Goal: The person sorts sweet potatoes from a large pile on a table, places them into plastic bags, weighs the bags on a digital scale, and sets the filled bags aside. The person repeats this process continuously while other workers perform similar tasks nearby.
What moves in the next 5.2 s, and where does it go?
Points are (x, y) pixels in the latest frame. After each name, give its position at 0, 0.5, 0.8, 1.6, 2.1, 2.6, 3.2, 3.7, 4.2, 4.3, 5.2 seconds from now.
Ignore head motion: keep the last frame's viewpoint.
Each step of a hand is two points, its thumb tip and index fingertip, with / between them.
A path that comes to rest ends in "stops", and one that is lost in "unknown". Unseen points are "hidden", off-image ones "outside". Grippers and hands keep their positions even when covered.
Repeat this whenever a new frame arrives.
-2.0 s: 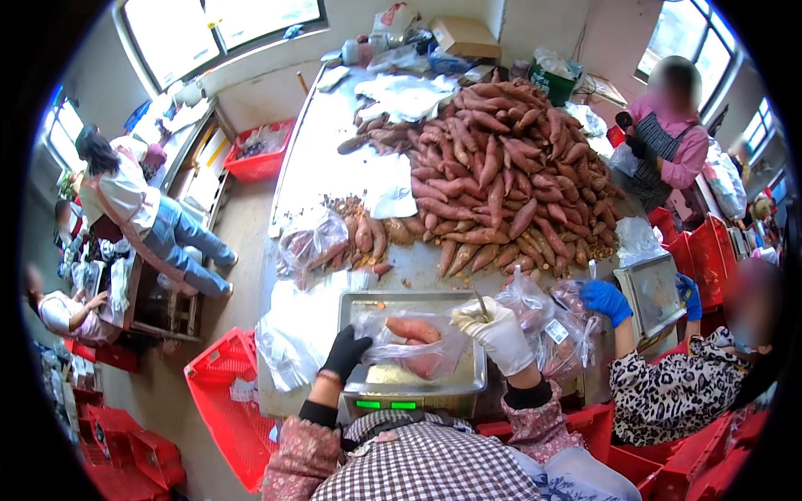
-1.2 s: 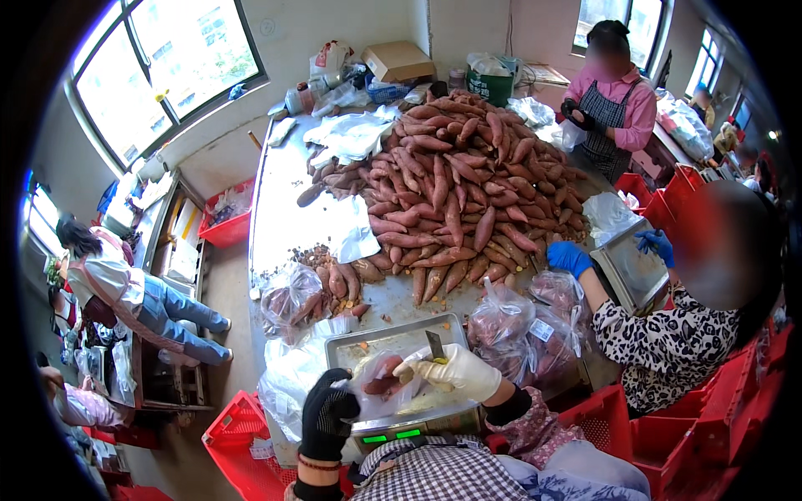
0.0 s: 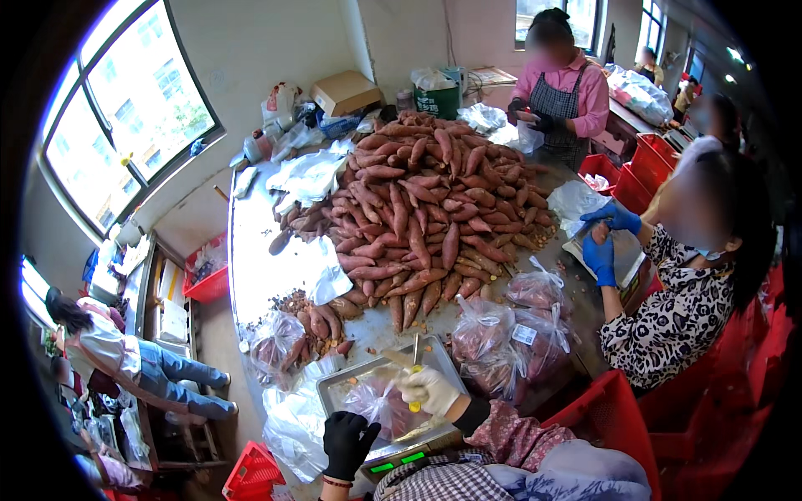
clear bag of sweet potatoes: (376, 403) (381, 409) (382, 392) (382, 401) (365, 413) (271, 346) stops
clear plastic bag: hidden hidden hidden hidden hidden hidden (277, 443) (267, 405) (326, 389) (328, 391) (326, 399)
yellow-handled knife: (416, 363) (386, 383) (367, 394) (427, 399) (432, 350) (447, 365) (434, 365) (389, 394) (397, 360) (404, 357) (394, 377)
left hand: (376, 427)/(365, 431) (369, 424)/(364, 390) (374, 413)/(372, 402) (388, 443)/(380, 435) (327, 390)/(327, 386) (296, 363)/(284, 359) (292, 428)/(291, 429) (330, 411)/(323, 405) (359, 414)/(355, 407) (362, 414)/(358, 407) (393, 407)/(385, 403)
right hand: (401, 379)/(383, 358) (371, 417)/(368, 372) (363, 420)/(349, 382) (411, 376)/(401, 378) (410, 362)/(404, 361) (428, 375)/(423, 378) (416, 379)/(413, 382) (374, 376)/(377, 395) (385, 375)/(392, 382) (386, 377)/(386, 379) (381, 394)/(383, 396)

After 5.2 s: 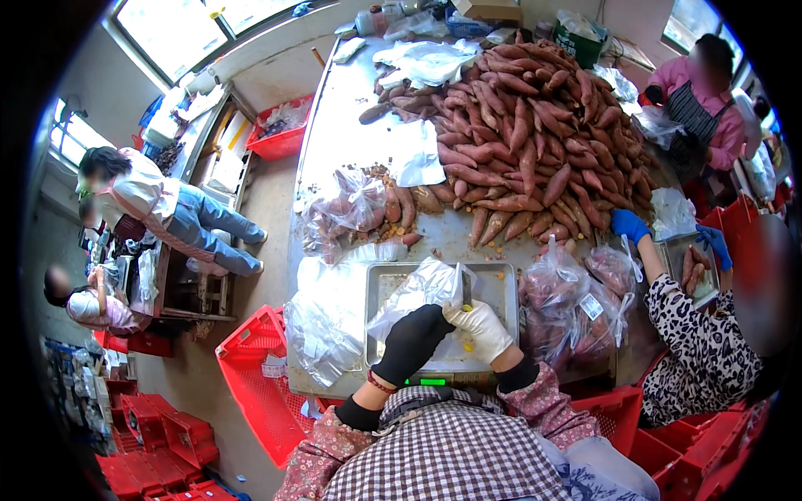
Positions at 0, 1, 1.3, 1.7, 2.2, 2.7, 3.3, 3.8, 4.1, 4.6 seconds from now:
clear plastic bag: (420, 294) (488, 313) (453, 320) (464, 335) stops
yellow-handled knife: (466, 294) (532, 282) (514, 349) (506, 327) (496, 298) (484, 269) (500, 258) (469, 251) (501, 239) (507, 241)
long sweet potato: (509, 203) (509, 203) (509, 203) (509, 203) (502, 217) (451, 263) (447, 257) (433, 258) (437, 271) (472, 322)
left hand: (451, 326)/(445, 318) (426, 350)/(426, 326) (378, 330)/(378, 301) (401, 339)/(409, 328) (336, 328)/(327, 315) (455, 251)/(457, 244) (460, 269)/(446, 243) (430, 258)/(433, 242) (416, 255)/(427, 249) (464, 327)/(473, 316)
right hand: (445, 307)/(444, 309) (514, 278)/(511, 273) (500, 324)/(492, 328) (522, 217)/(532, 205) (513, 231)/(527, 221) (481, 278)/(478, 279) (499, 255)/(495, 249) (478, 259)/(472, 226) (504, 235)/(500, 224) (508, 233)/(512, 226)

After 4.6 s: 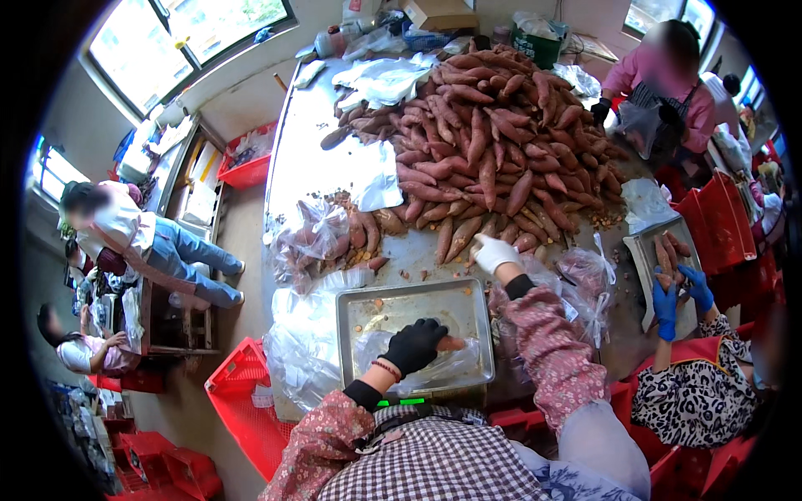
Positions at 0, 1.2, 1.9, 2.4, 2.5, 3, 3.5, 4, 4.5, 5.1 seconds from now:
clear plastic bag: (432, 361) (432, 361) (432, 361) (432, 361) (432, 361) (418, 352) stops
yellow-handled knife: (474, 254) hidden (461, 269) (483, 316) (484, 309) (475, 301) (494, 306) (475, 278) (456, 251) (422, 277)
long sweet potato: (441, 342) (405, 349) stops
sweet potato: (487, 230) (410, 287) (384, 296) (436, 367) (438, 367) (431, 363) (409, 366) stops
brownish sweet potato: (464, 237) (464, 237) (464, 237) (464, 237) (464, 237) (464, 237) (464, 237) (457, 233) (423, 260) (406, 288)
left hand: (437, 345)/(444, 334) (422, 292)/(408, 268) (372, 277)/(388, 267) (456, 365)/(456, 351) (447, 373)/(450, 356) (431, 367)/(431, 352) (425, 359)/(425, 346) (408, 352)/(403, 335) (388, 303)/(394, 294) (424, 292)/(410, 272)
right hand: (474, 247)/(478, 238) (460, 265)/(453, 256) (457, 268)/(457, 256) (475, 317)/(484, 319) (476, 310)/(487, 316) (469, 318)/(471, 316) (470, 324)/(471, 326) (450, 237)/(479, 220) (439, 279)/(436, 265) (439, 280)/(426, 261)

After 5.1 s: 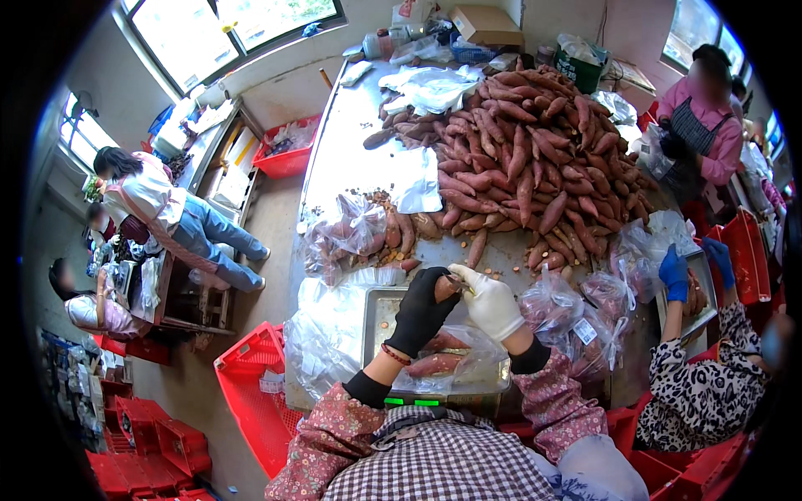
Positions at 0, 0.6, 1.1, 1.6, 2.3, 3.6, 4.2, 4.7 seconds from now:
clear plastic bag: (451, 358) (451, 358) (451, 358) (451, 358) (451, 358) (451, 358) (450, 345) (434, 340)
yellow-handled knife: (456, 281) (455, 276) (468, 254) (460, 265) (443, 289) (467, 269) (505, 314) (500, 322)
brownish sweet potato: (444, 288) (422, 281) (450, 357) (443, 345) stops
slender sweet potato: (476, 248) (476, 248) (476, 248) (471, 254) (433, 291) (410, 293) (448, 343) (411, 365)
left hand: (458, 294)/(447, 274) (395, 270)/(421, 264) (457, 364)/(463, 345) (435, 313)/(437, 304) (450, 290)/(437, 290) (403, 287)/(415, 286) (460, 348)/(453, 334) (477, 364)/(482, 350)
right hand: (472, 286)/(462, 266) (458, 284)/(455, 263) (471, 259)/(471, 256) (488, 264)/(481, 259) (459, 295)/(448, 273) (477, 273)/(474, 261) (487, 333)/(492, 336) (478, 338)/(475, 347)

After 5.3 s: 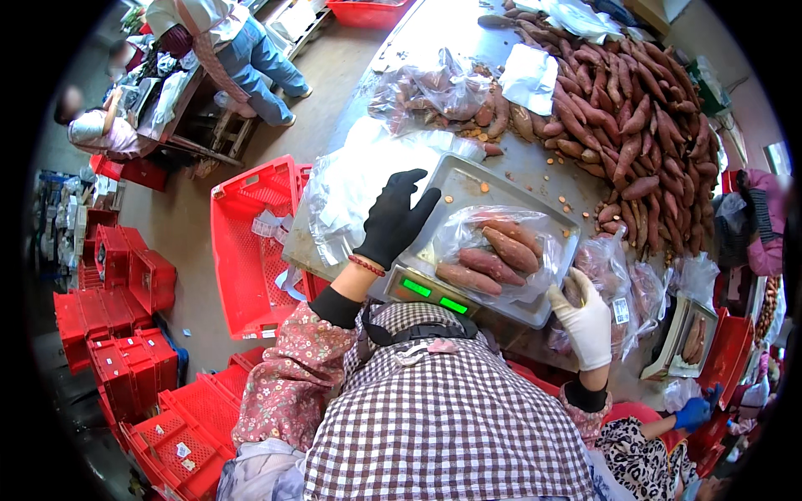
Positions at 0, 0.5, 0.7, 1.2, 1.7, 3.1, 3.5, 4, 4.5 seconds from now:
clear plastic bag: (495, 254) (499, 250) (505, 245) (552, 246) (564, 263) (524, 250) (544, 264) (515, 256) (540, 260)
yellow-handled knife: (595, 252) (602, 248) (606, 246) (567, 275) hidden (534, 209) (516, 213) (516, 255) hidden
left hand: (434, 196)/(422, 174) (468, 248)/(453, 212) (459, 216)/(454, 205) (517, 240)/(524, 188) (541, 308)/(564, 263) (461, 250)/(467, 252) (468, 237)/(485, 222) (451, 248)/(444, 248) (448, 238)/(458, 241)
right hand: (551, 291)/(571, 272) (520, 275)/(532, 267) (590, 258)/(574, 255) (545, 273)/(534, 259) (505, 289)/(503, 268) (508, 212)/(539, 191) (496, 230)/(504, 196) (516, 220)/(503, 213) (471, 237)/(468, 223)

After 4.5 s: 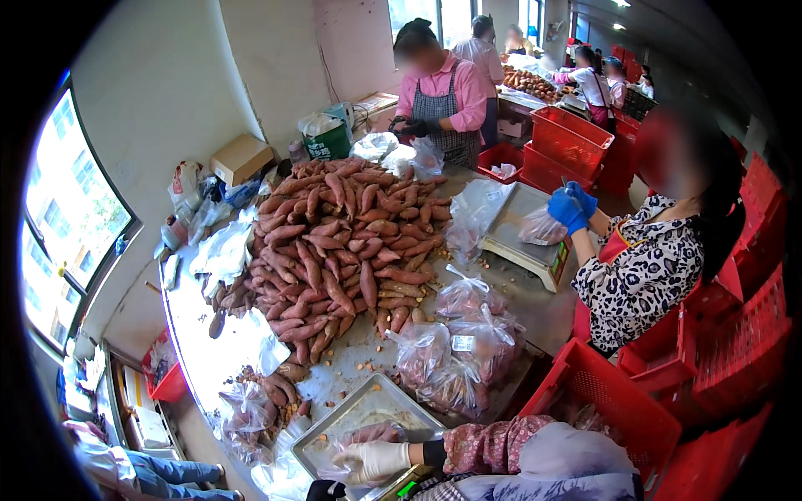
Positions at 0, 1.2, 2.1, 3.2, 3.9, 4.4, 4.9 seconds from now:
clear plastic bag: (363, 448) (405, 384) stops
clear plastic bag: hidden (305, 487) (291, 494) (338, 424) (325, 423) (345, 446) (350, 456)
yellow-handled knife: hidden hidden hidden (386, 410) (349, 416) (353, 400) (344, 421)
left hand: (333, 490)/(338, 485) (308, 493)/(302, 500) outside outside (349, 451)/(330, 441) (326, 462)/(323, 462) (344, 457)/(339, 456)
right hand: (350, 466)/(342, 462) (437, 347)/(439, 335) (315, 471)/(308, 460) (362, 391)/(361, 395) (340, 435)/(340, 432) (352, 425)/(353, 425) (342, 443)/(349, 445)

